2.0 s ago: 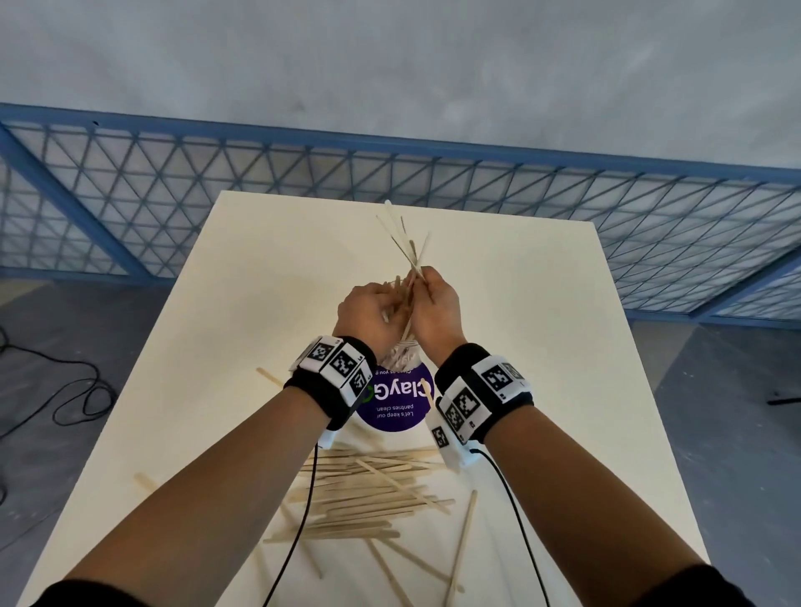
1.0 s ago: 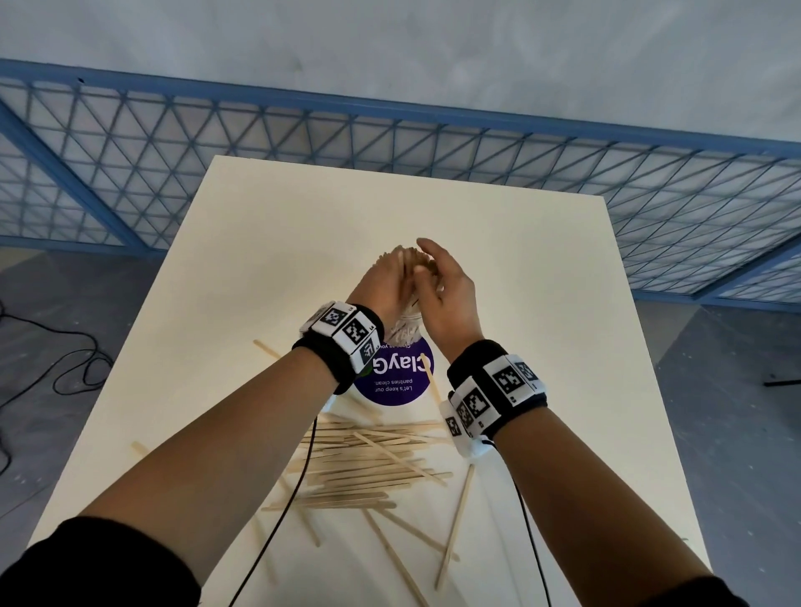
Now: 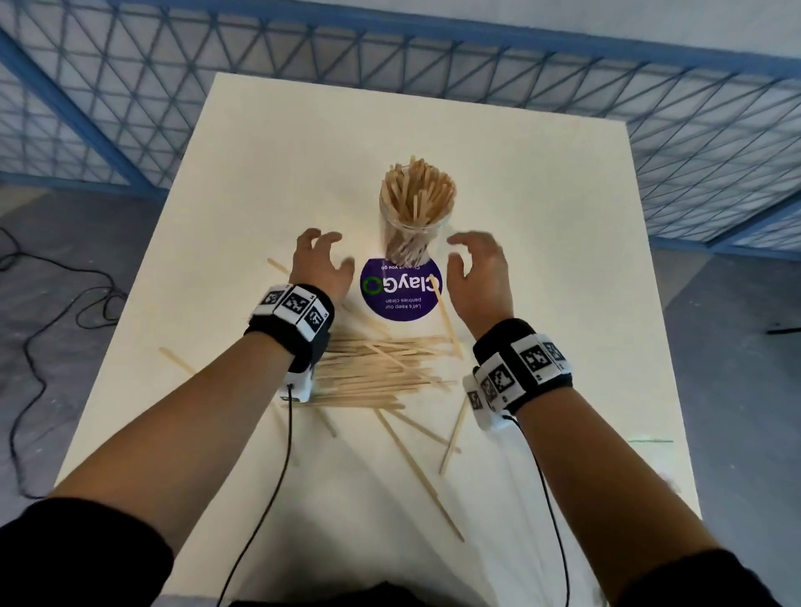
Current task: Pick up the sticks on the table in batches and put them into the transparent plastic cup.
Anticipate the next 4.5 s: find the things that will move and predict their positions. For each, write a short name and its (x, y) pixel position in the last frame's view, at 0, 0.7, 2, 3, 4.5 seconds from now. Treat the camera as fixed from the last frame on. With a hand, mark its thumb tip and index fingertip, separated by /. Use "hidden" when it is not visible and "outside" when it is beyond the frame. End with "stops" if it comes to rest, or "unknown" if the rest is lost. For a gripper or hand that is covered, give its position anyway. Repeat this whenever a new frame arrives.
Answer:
bunch of wooden sticks: hidden hidden (343, 342) (355, 234) (402, 158)
bunch of wooden sticks: hidden (426, 345) (434, 338) (484, 238) (421, 164)
left hand: (350, 265)/(339, 244) (360, 356)/(362, 326) (332, 352)/(346, 336) (357, 219)/(363, 214) (402, 142)/(422, 124)
right hand: (452, 267)/(452, 247) (459, 357)/(443, 342) (463, 357)/(453, 343) (483, 259)/(473, 266) (423, 173)/(427, 182)

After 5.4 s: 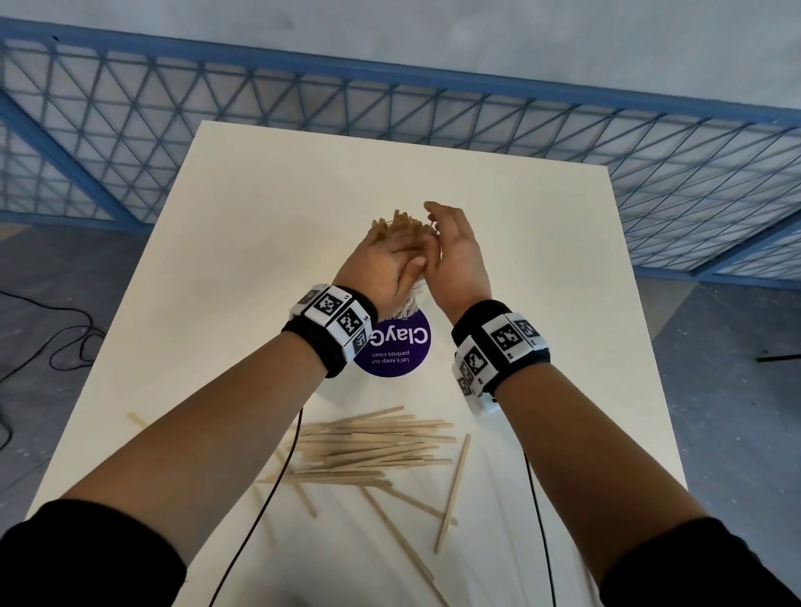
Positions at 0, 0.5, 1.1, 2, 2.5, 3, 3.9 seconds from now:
bunch of wooden sticks: hidden hidden hidden (415, 506) (423, 485) (408, 470) (431, 474)
left hand: (421, 261)/(426, 256) (384, 295)/(385, 277) (352, 431)/(364, 415) (326, 436)/(341, 418) (354, 429)/(350, 418) (340, 419)/(343, 405) (330, 426)/(337, 411)
right hand: (432, 236)/(423, 210) (454, 311)/(443, 290) (460, 476)/(458, 458) (433, 507)/(418, 485) (432, 500)/(424, 475) (391, 488)/(390, 451) (434, 483)/(419, 456)

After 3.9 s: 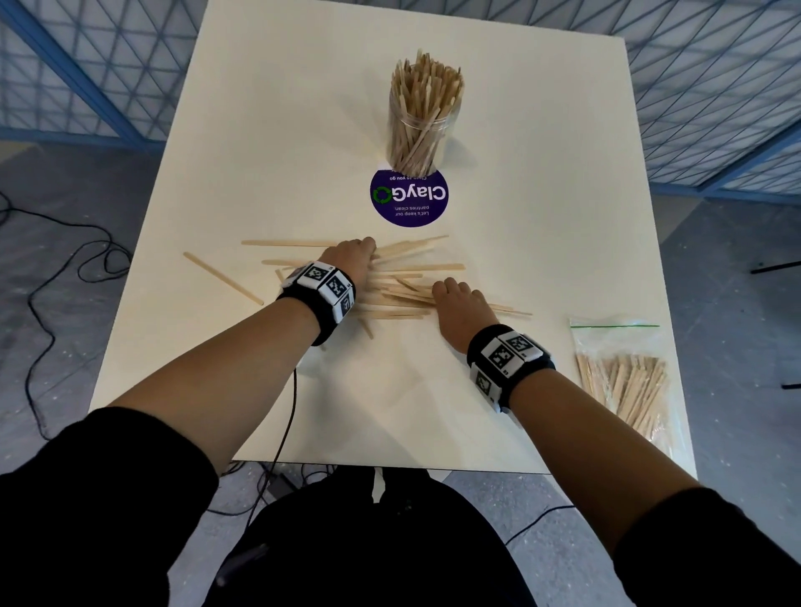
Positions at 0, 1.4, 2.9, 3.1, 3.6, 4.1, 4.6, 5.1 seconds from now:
bunch of wooden sticks: (382, 253) outside (420, 70) (422, 69) hidden hidden hidden hidden
bunch of wooden sticks: (451, 300) outside (457, 38) (456, 52) (457, 50) (440, 92) hidden hidden
left hand: (362, 260)/(367, 252) outside (431, 73)/(441, 55) (442, 77)/(448, 56) (425, 77)/(426, 51) (429, 95)/(435, 86) (414, 103)/(411, 84) (407, 77)/(417, 64)
right hand: (454, 305)/(440, 290) outside (464, 5)/outside (471, 13)/(452, 19) (444, 63)/(454, 19) (452, 73)/(443, 67) (481, 67)/(477, 54) (450, 51)/(440, 49)

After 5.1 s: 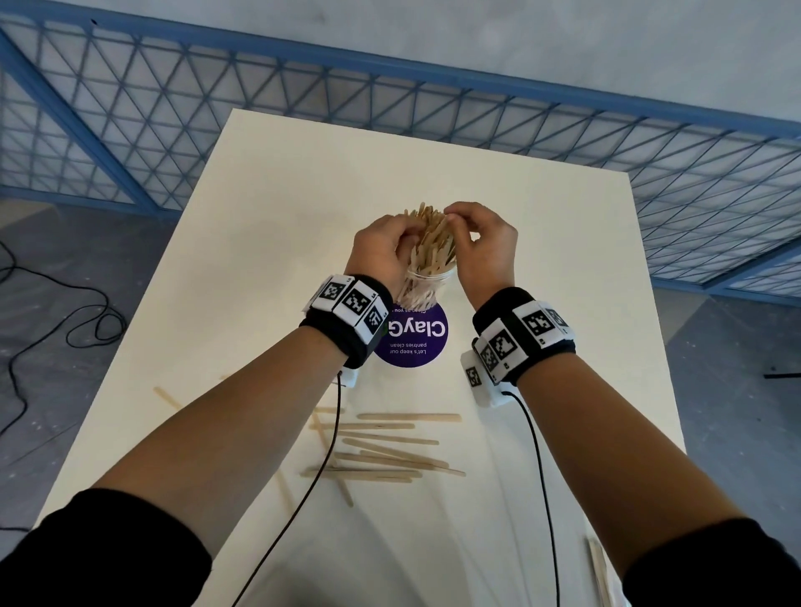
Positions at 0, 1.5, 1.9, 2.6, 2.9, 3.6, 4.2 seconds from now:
bunch of wooden sticks: hidden (248, 414) (270, 413) (272, 407) (289, 410) (345, 420) (342, 403)
bunch of wooden sticks: hidden (376, 447) (399, 450) (426, 447) (432, 451) (438, 453) (450, 457)
left hand: (409, 235)/(421, 222) (273, 438)/(274, 422) (267, 431)/(281, 418) (275, 419)/(268, 413) (276, 421)/(272, 413) (354, 447)/(363, 423) (348, 426)/(342, 406)
right hand: (454, 216)/(444, 211) (403, 466)/(397, 441) (429, 470)/(423, 451) (457, 470)/(448, 447) (441, 472)/(449, 457) (460, 475)/(454, 461) (455, 480)/(463, 469)

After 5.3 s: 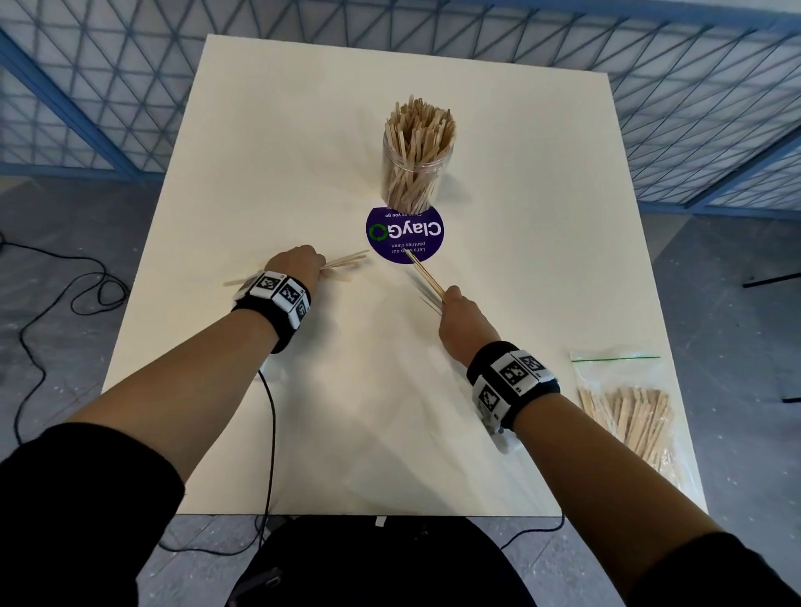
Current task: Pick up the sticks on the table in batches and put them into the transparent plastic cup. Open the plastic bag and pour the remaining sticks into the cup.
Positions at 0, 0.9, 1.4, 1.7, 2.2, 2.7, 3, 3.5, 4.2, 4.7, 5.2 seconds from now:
clear zip bag of wooden sticks: (627, 417) (627, 417) (627, 417) (627, 417) (627, 417) (627, 417) (627, 417) (627, 417) (627, 417) (619, 438) (569, 361)
bunch of wooden sticks: (313, 265) (402, 86) (393, 52) (403, 78) (422, 63) hidden hidden hidden hidden hidden hidden
bunch of wooden sticks: (438, 290) (491, 93) (494, 29) (473, 34) hidden hidden hidden hidden hidden hidden hidden
left hand: (317, 272)/(314, 274) (401, 89)/(419, 79) (385, 35)/(411, 19) (406, 84)/(418, 67) (417, 14)/(425, 10) (432, 112)/(443, 109) (434, 142)/(436, 140) (414, 152)/(424, 140) (558, 371)/(556, 350) (591, 378)/(575, 347) (542, 290)/(566, 263)
right hand: (452, 309)/(446, 308) (485, 116)/(475, 110) (478, 52)/(471, 37) (456, 56)/(448, 43) (427, 111)/(427, 123) (433, 121)/(440, 83) (436, 139)/(431, 114) (470, 183)/(467, 157) (627, 384)/(622, 360) (627, 426)/(642, 402) (607, 308)/(603, 279)

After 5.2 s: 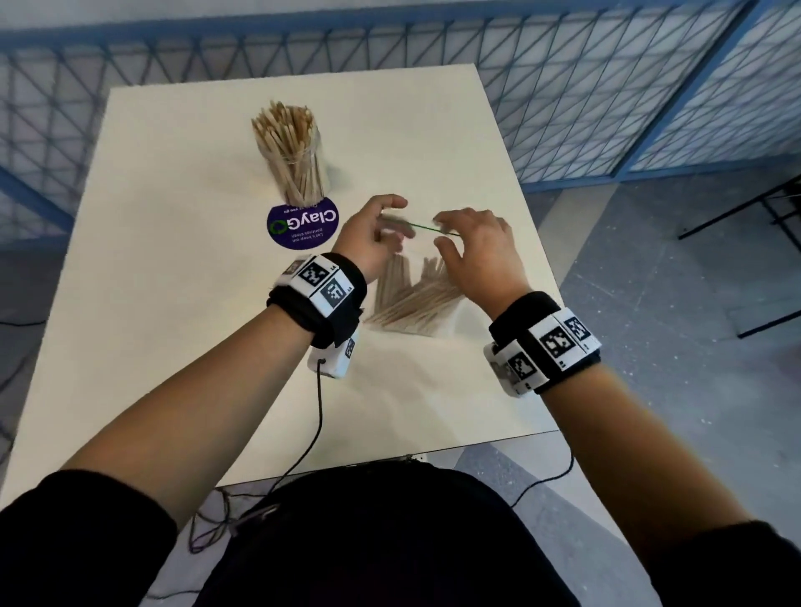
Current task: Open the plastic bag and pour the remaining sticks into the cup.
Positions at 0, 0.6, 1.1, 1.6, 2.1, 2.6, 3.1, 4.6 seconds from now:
clear zip bag of wooden sticks: (414, 285) (361, 277) (345, 277) (323, 251) (330, 269) (346, 262) (350, 249) (379, 207)
left hand: (392, 235)/(404, 206) (359, 212)/(349, 220) (347, 221)/(349, 226) (321, 209)/(325, 218) (355, 221)/(342, 244) (358, 226)/(352, 253) (323, 219)/(313, 248) (336, 224)/(359, 193)
right hand: (440, 236)/(437, 214) (360, 246)/(360, 242) (344, 230)/(352, 241) (353, 220)/(352, 231) (358, 235)/(352, 248) (362, 234)/(357, 244) (385, 229)/(385, 235) (411, 228)/(413, 222)

